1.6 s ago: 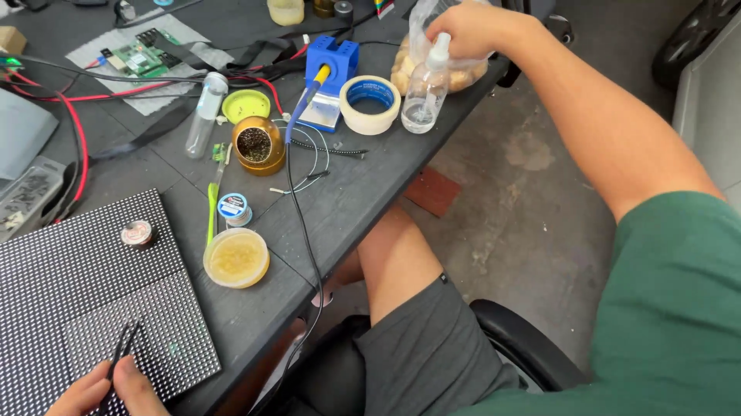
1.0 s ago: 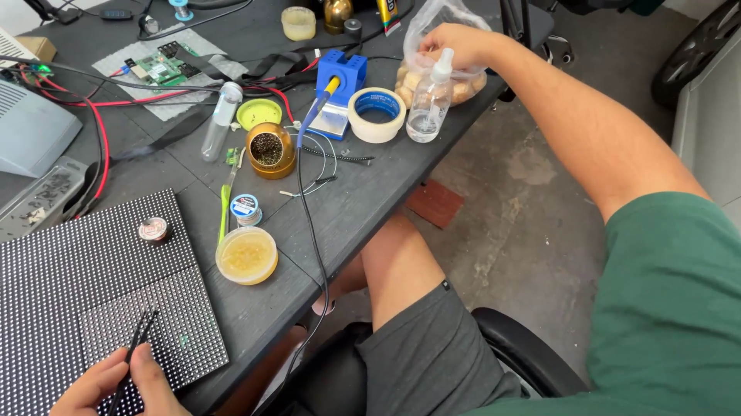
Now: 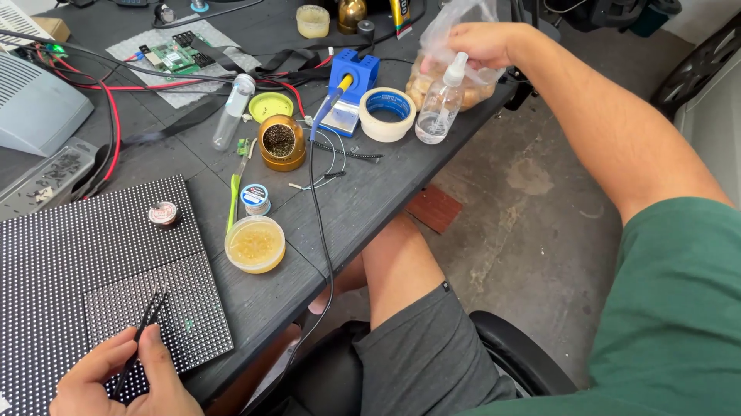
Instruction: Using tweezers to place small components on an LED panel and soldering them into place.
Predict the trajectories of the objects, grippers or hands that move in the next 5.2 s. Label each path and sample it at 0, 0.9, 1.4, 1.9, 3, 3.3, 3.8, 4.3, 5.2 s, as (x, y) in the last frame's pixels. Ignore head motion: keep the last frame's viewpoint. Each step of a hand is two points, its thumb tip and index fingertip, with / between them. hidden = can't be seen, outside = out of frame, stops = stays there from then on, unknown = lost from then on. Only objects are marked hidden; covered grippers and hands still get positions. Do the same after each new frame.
black tweezers: (138, 337) (141, 338) (142, 341) (137, 328) (146, 319) (74, 369) (24, 393) (14, 400) outside
left hand: (152, 326)/(131, 346) (150, 327)/(130, 344) (148, 330)/(129, 347) (150, 320)/(127, 341) (146, 329)/(119, 338) (25, 404)/outside outside outside outside
right hand: (436, 54)/(428, 71) (442, 97)/(448, 93) (464, 72)/(469, 50) (589, 103)/(561, 50) outside (399, 343)/(395, 303) (369, 286)/(388, 251) (364, 257)/(367, 227) (404, 269)/(397, 252)

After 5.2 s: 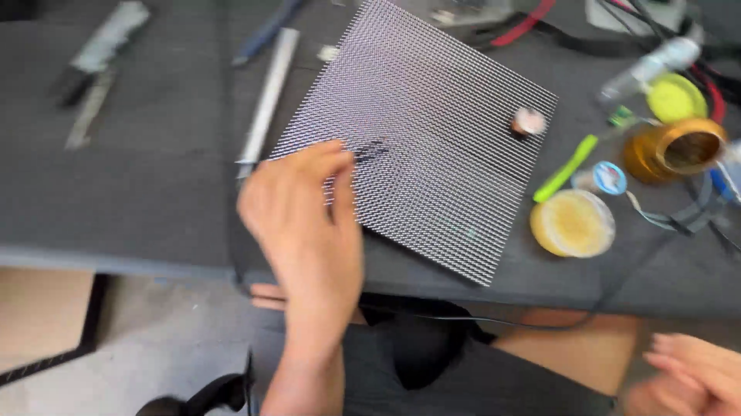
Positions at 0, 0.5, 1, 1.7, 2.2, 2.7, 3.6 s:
blue and yellow soldering iron: outside outside outside (638, 216) (624, 92) (633, 81) (405, 234)
blue spool of solder wire: (602, 179) (602, 179) (602, 179) (602, 179) (602, 179) (602, 179) (659, 185)
left hand: (344, 165)/(345, 159) (371, 179)/(371, 168) (555, 277)/(513, 257) outside outside outside (511, 277)/(507, 263)
right hand: (647, 368)/(655, 348) outside outside outside outside outside (706, 199)/(724, 168)

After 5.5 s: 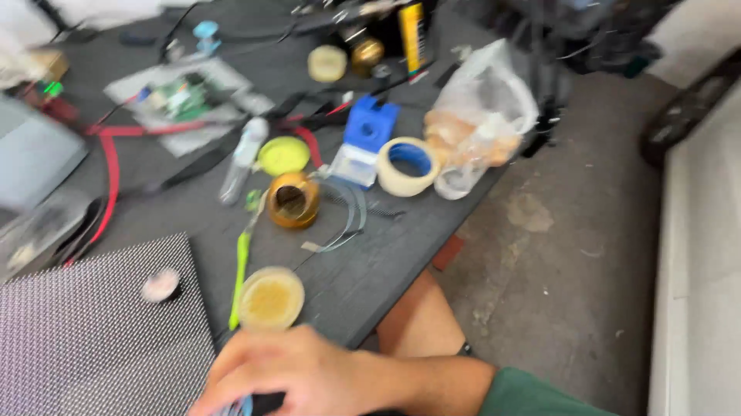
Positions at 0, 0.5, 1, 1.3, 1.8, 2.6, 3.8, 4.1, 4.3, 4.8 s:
blue spool of solder wire: (235, 408) (208, 370) (204, 386) (211, 404) (220, 402) (216, 413) outside (257, 401) (254, 403) (252, 412)
right hand: outside/(208, 404) outside/(168, 379) outside/(163, 386) outside/(173, 393) outside/(176, 398) outside/(177, 407) outside (192, 415)/(187, 407) outside/(171, 414) outside/(173, 415)

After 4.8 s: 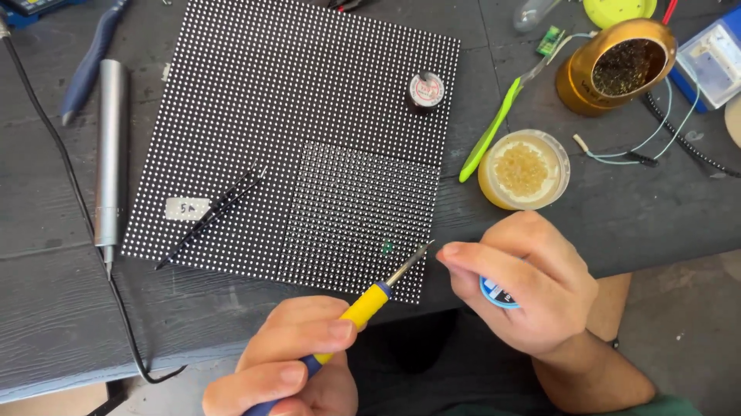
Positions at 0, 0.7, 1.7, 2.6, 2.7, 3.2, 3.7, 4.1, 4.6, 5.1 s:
blue and yellow soldering iron: (333, 339) (336, 341) (325, 336) (299, 320) (298, 325) (274, 330) (280, 330) (284, 336) stops
blue spool of solder wire: (500, 290) (497, 288) (505, 264) (494, 256) (471, 248) (450, 265) (453, 271) (452, 276) stops
left hand: (274, 414)/(286, 376) outside/(290, 379) outside/(280, 375) (272, 375)/(266, 343) (262, 379)/(257, 347) (220, 380)/(225, 345) (215, 382)/(228, 340) (217, 385)/(230, 344) stops
right hand: (448, 252)/(451, 246) (446, 251)/(450, 246) (467, 240)/(471, 241) (481, 274)/(492, 235) (458, 269)/(476, 224) (422, 281)/(469, 251) (431, 292)/(480, 273) (430, 294)/(474, 277) stops

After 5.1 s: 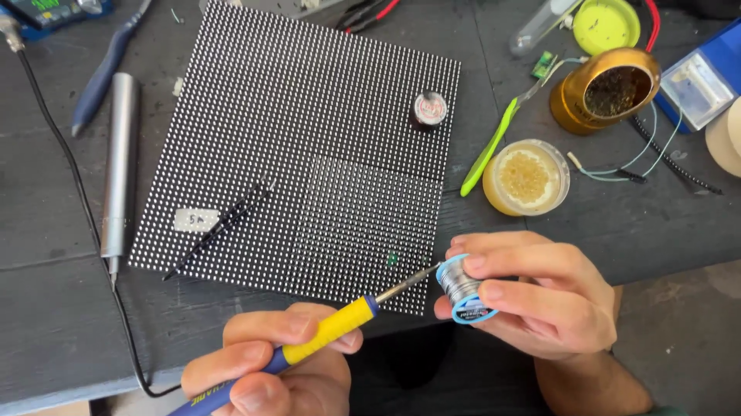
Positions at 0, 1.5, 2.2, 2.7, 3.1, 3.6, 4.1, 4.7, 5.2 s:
black tweezers: (219, 229) (219, 229) (219, 229) (221, 211) (460, 154) (545, 252) (538, 260) (522, 261) (519, 264)
blue and yellow soldering iron: (301, 347) (281, 359) outside outside outside (340, 358) (385, 327) (390, 322) (390, 320)
blue spool of solder wire: (467, 289) (516, 226) (499, 196) stops
round tub of yellow flux: (527, 178) (529, 165) (543, 137) stops
left hand: (240, 396)/(251, 354) (233, 413)/(236, 382) outside outside outside outside/(305, 411) (391, 340)/(400, 332) (398, 323)/(403, 325) (398, 323)/(401, 322)
right hand: (443, 309)/(487, 289) (474, 221)/(485, 210) (347, 283)/(336, 255) (152, 287)/(141, 270) (352, 225)/(361, 206) (467, 277)/(474, 247) (465, 241)/(457, 233) (453, 241)/(447, 236) (447, 243)/(441, 235)

